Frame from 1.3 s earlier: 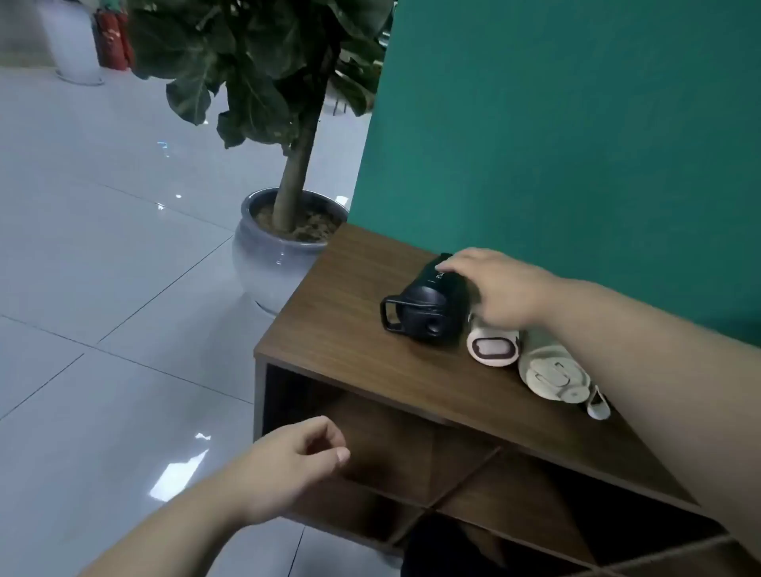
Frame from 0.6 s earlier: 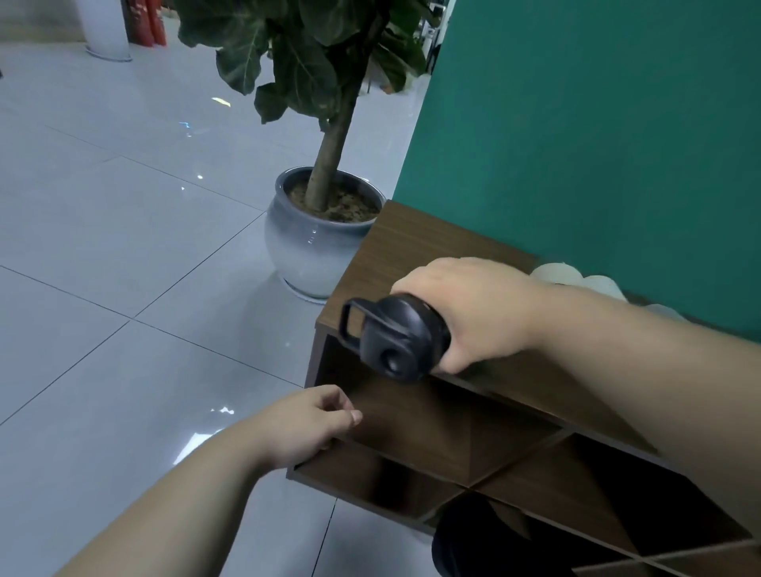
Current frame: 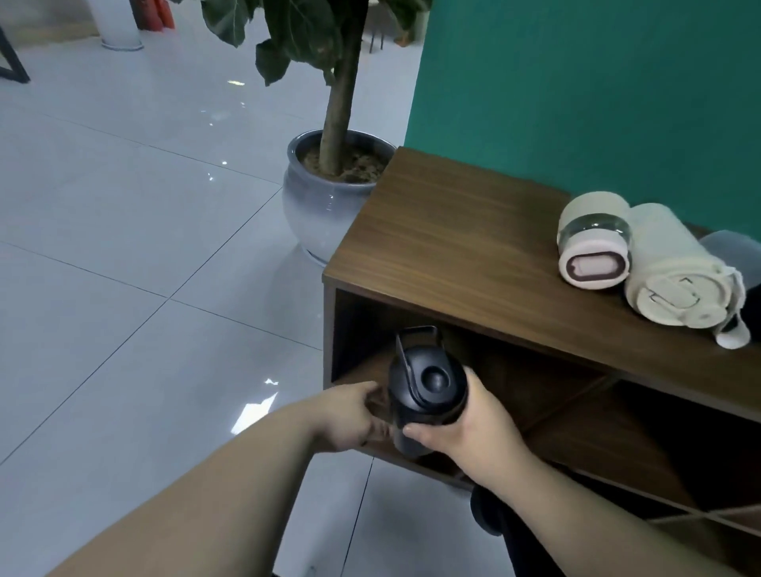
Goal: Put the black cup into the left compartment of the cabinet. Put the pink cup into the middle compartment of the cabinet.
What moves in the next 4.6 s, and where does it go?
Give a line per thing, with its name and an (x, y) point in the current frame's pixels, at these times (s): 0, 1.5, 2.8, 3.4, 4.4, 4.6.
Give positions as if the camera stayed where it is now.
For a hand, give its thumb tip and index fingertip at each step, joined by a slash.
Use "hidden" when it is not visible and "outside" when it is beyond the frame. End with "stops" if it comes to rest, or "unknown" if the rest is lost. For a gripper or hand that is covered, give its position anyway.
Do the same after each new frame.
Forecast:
black shaker cup with loop handle: (422, 399) (383, 361) (389, 355) stops
glass cup with pink lid: (593, 240) (593, 240) (593, 240) (599, 226) (530, 438) (503, 417)
left hand: (394, 432)/(389, 402) (372, 393)/(358, 383) (424, 395)/(402, 391) (491, 415)/(478, 405) (474, 504)/(483, 416) (488, 484)/(483, 410)
right hand: (400, 444)/(425, 375) (399, 398)/(401, 378) (499, 420)/(498, 385) (557, 238)/(629, 240) (519, 446)/(544, 367) (480, 432)/(506, 353)

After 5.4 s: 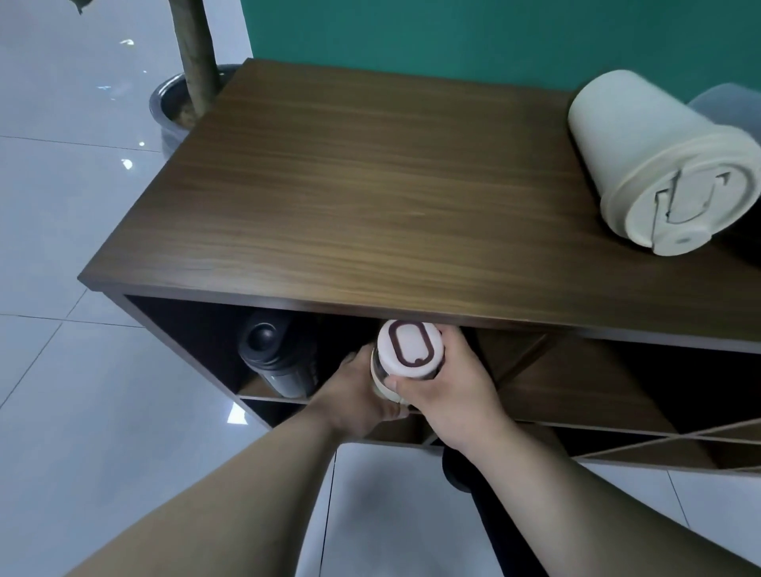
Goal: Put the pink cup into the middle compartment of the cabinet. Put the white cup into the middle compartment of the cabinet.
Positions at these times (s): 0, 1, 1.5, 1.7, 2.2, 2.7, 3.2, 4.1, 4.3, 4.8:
white tumbler with strap: (658, 161) (658, 161) (658, 161) (658, 161) (658, 161) (666, 136) (653, 196) (639, 459) (611, 425) (586, 381)
left hand: (414, 415)/(398, 350) (395, 398)/(371, 350) (406, 400)/(377, 343) (406, 427)/(374, 376) (462, 427)/(452, 420) (526, 471)/(516, 459) (503, 433)/(506, 426) (559, 539)/(573, 439) (540, 491)/(564, 411) (570, 427)/(546, 365)
right hand: (386, 386)/(410, 341) (378, 377)/(416, 323) (370, 394)/(425, 317) (392, 420)/(454, 339) (584, 427)/(578, 407) (638, 143)/outside (703, 229)/outside (701, 547)/(735, 404) (654, 502)/(659, 380) (600, 420)/(622, 359)

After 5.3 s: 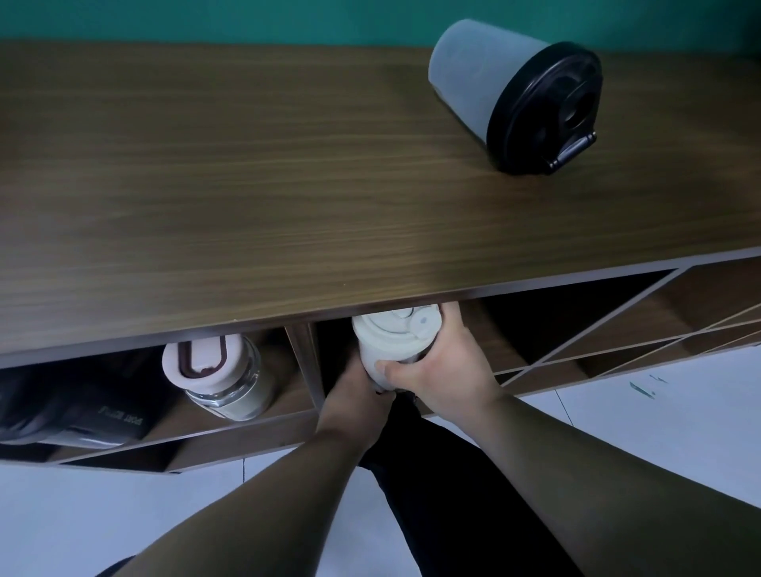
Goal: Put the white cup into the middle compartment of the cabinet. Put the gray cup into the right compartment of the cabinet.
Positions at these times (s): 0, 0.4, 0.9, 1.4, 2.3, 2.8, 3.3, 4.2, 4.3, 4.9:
translucent gray shaker with black lid: (514, 95) (514, 95) (514, 95) (514, 95) (514, 95) (514, 95) (489, 116) (529, 364) (516, 351) (495, 327)
left hand: (405, 375)/(389, 337) (398, 379)/(379, 345) (379, 386)/(373, 355) (381, 385)/(376, 355) (413, 427)/(407, 396) (429, 402)/(436, 380) (423, 423)/(429, 404) (532, 437)/(514, 358) (509, 413)/(498, 351) (495, 363)/(455, 318)
right hand: (374, 369)/(415, 311) (376, 371)/(413, 311) (361, 362)/(421, 316) (359, 360)/(424, 315) (490, 404)/(469, 393) (544, 87)/(675, 85) (508, 108)/(613, 96) (551, 413)/(571, 298) (519, 391)/(563, 280) (490, 360)/(527, 291)

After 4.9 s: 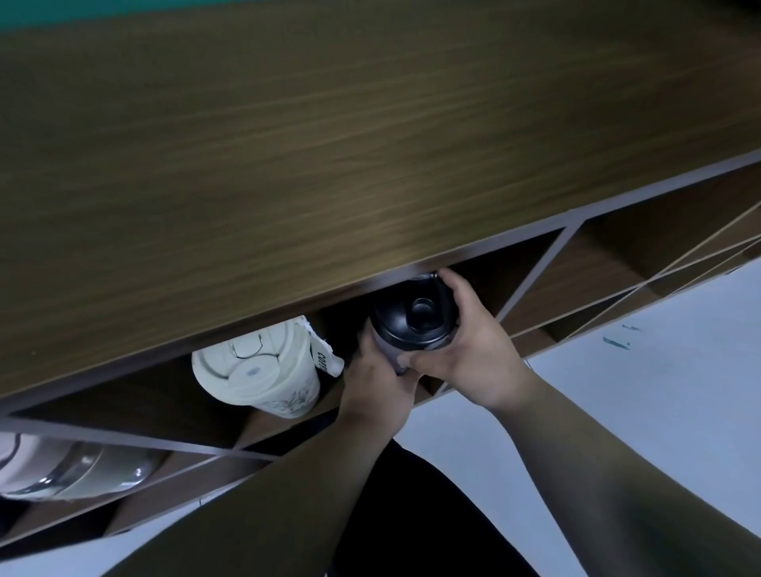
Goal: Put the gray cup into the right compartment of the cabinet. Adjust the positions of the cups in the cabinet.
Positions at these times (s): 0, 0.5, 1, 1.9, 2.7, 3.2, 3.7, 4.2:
left hand: (422, 361)/(374, 316) (422, 364)/(371, 326) (429, 368)/(374, 318) (419, 364)/(384, 325) (404, 510)/(365, 423) (298, 466)/(217, 381) (289, 415)/(246, 343) (275, 401)/(246, 342)
right hand: (400, 366)/(426, 278) (401, 356)/(419, 276) (401, 365)/(434, 265) (390, 361)/(415, 274) (427, 411)/(452, 311) (227, 440)/(309, 301) (209, 418)/(259, 327) (211, 413)/(253, 331)

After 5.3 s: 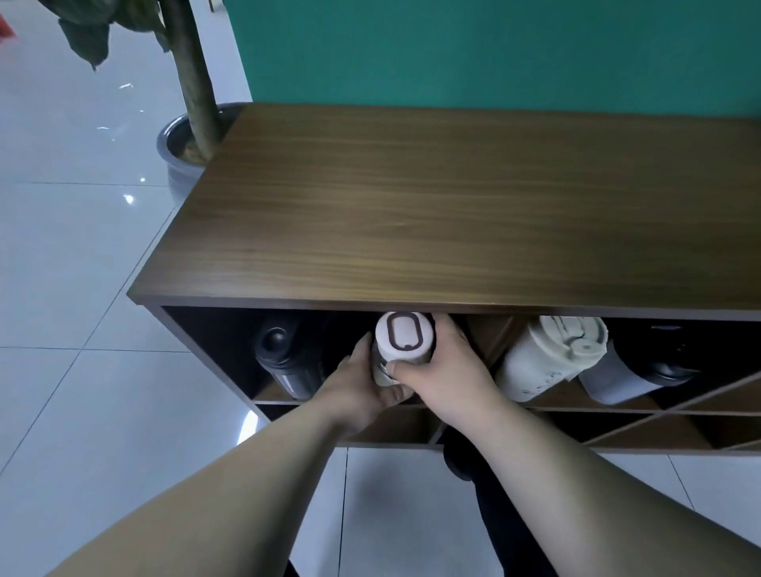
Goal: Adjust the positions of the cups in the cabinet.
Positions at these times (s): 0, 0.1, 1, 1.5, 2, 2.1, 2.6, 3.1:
left hand: (415, 391)/(382, 333) (416, 392)/(394, 340) (396, 424)/(384, 392) (296, 400)/(282, 370) (298, 382)/(282, 367) (300, 380)/(283, 365) (297, 382)/(279, 369) (316, 404)/(292, 380)
right hand: (389, 371)/(407, 324) (388, 369)/(401, 326) (370, 373)/(406, 323) (265, 386)/(321, 306) (262, 368)/(300, 316) (263, 368)/(298, 318) (265, 373)/(294, 319) (262, 396)/(337, 327)

